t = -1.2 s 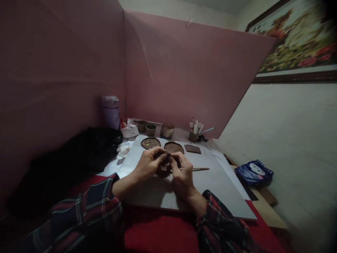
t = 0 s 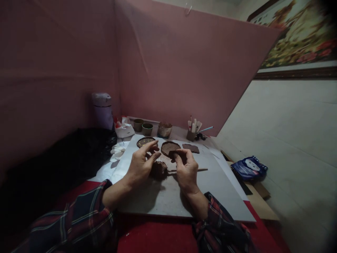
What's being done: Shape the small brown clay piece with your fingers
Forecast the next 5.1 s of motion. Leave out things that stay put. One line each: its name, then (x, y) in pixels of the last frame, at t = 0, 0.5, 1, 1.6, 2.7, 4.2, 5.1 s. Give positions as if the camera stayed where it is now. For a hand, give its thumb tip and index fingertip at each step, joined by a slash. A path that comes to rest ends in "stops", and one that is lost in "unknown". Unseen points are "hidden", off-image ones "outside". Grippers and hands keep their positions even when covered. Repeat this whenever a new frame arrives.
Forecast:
small brown clay piece: (178, 155) (172, 160) (168, 163) (165, 166) (167, 157) stops
left hand: (160, 152)/(159, 142) (155, 149)/(155, 143) (155, 151)/(156, 144) (157, 151)/(159, 150) (168, 162)/(168, 156) (167, 155)/(165, 160) (168, 160)/(167, 153)
right hand: (175, 153)/(174, 153) (170, 158)/(167, 158) (166, 160)/(165, 161) (163, 167)/(162, 163) (170, 154)/(172, 155) (162, 164)/(164, 155) (168, 162)/(166, 156)

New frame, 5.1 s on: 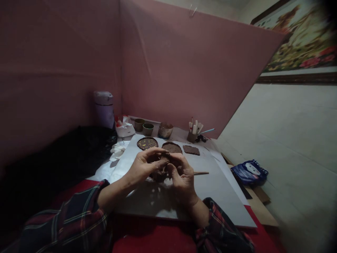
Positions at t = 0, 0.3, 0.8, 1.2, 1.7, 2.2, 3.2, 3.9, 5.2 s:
left hand: (169, 161)/(168, 154) (168, 161)/(167, 157) (166, 162)/(166, 163) (168, 165)/(166, 153) (167, 162)/(166, 159) (169, 158)/(170, 157) (168, 164)/(167, 158) (164, 159)/(165, 150) (164, 160)/(166, 158)

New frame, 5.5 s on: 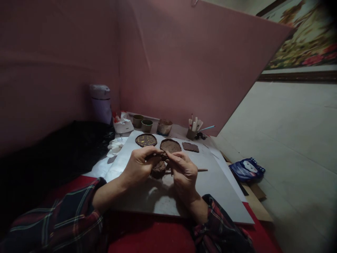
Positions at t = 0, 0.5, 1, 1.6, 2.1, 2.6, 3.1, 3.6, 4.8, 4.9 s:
left hand: (162, 157)/(165, 155) (162, 160)/(165, 161) (163, 157)/(168, 153) (167, 158)/(167, 147) (167, 158)/(167, 155) (166, 154)/(167, 152) (166, 157)/(167, 154) (164, 153)/(163, 152) (166, 155)/(162, 155) (165, 156)/(162, 156)
right hand: (168, 160)/(166, 153) (167, 161)/(164, 161) (167, 160)/(165, 157) (169, 158)/(168, 155) (167, 159)/(165, 156) (168, 158)/(166, 154) (165, 158)/(164, 155) (169, 155)/(165, 153) (164, 158)/(160, 156) (163, 159)/(159, 157)

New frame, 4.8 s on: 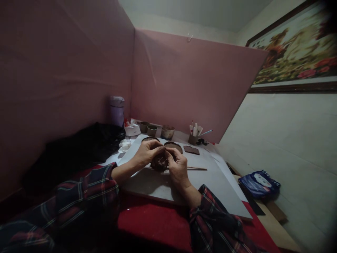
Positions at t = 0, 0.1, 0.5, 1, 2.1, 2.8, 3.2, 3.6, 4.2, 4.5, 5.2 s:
left hand: (167, 148)/(164, 150) (166, 149)/(164, 150) (168, 150)/(168, 150) (167, 147)/(164, 147) (165, 152)/(169, 151) (163, 151)/(168, 151) (163, 153)/(168, 154) (164, 155)/(170, 155) (164, 155)/(170, 155) (164, 154)/(169, 154) (167, 149)/(169, 149)
right hand: (165, 151)/(162, 150) (164, 152)/(162, 151) (167, 150)/(165, 148) (184, 142)/(176, 144) (190, 141)/(178, 144) (188, 142)/(175, 144) stops

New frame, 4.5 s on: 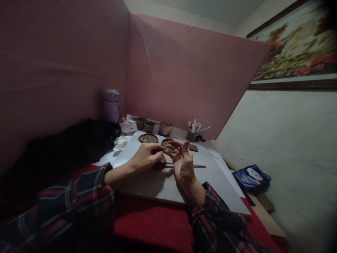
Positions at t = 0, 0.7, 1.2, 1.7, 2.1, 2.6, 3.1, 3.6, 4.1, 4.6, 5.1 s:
small brown clay piece: (159, 151) (162, 148) (165, 149) (163, 150) (163, 150) (164, 151) (153, 143) (153, 144) (155, 145) (159, 148) (162, 147)
left hand: (163, 153)/(168, 153) (165, 148)/(168, 147) (166, 149)/(169, 148) (164, 150)/(169, 144) (163, 153)/(170, 144) (167, 151)/(172, 143) (156, 139)/(159, 135) (156, 136)/(161, 136) (158, 137)/(162, 137) (163, 147)/(164, 140) (165, 141)/(165, 142)
right hand: (187, 140)/(173, 142) (186, 140)/(173, 142) (186, 140)/(172, 142) (184, 141)/(169, 144) (183, 140)/(168, 145) (171, 144)/(169, 145) (166, 149)/(163, 150) (165, 150)/(163, 153) (167, 148)/(164, 152) (165, 149)/(164, 150) (162, 151)/(162, 150)

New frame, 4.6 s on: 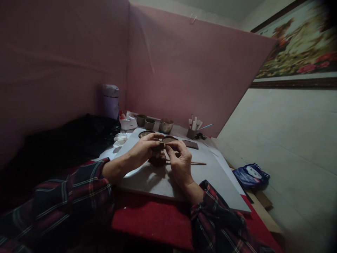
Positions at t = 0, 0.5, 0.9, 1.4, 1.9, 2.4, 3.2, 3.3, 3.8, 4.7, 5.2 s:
small brown clay piece: (160, 145) (163, 144) (162, 144) (163, 144) (164, 145) (165, 146) (166, 147) (166, 147) (163, 146) stops
left hand: (163, 143)/(164, 137) (165, 137)/(165, 139) (166, 144)/(166, 145) (165, 140)/(167, 141) (164, 144)/(164, 143) (166, 150)/(169, 147) (165, 150)/(169, 147) (165, 151)/(168, 148) (165, 147)/(167, 149) (165, 143)/(167, 145) (165, 147)/(163, 144)
right hand: (165, 146)/(165, 146) (162, 148)/(162, 146) (163, 146)/(163, 145) (168, 143)/(166, 144) (169, 143)/(167, 146) (166, 145)/(168, 146) (172, 141)/(167, 148) (171, 142)/(168, 150) (167, 144)/(166, 147) (165, 145)/(164, 146) (167, 145)/(166, 143)

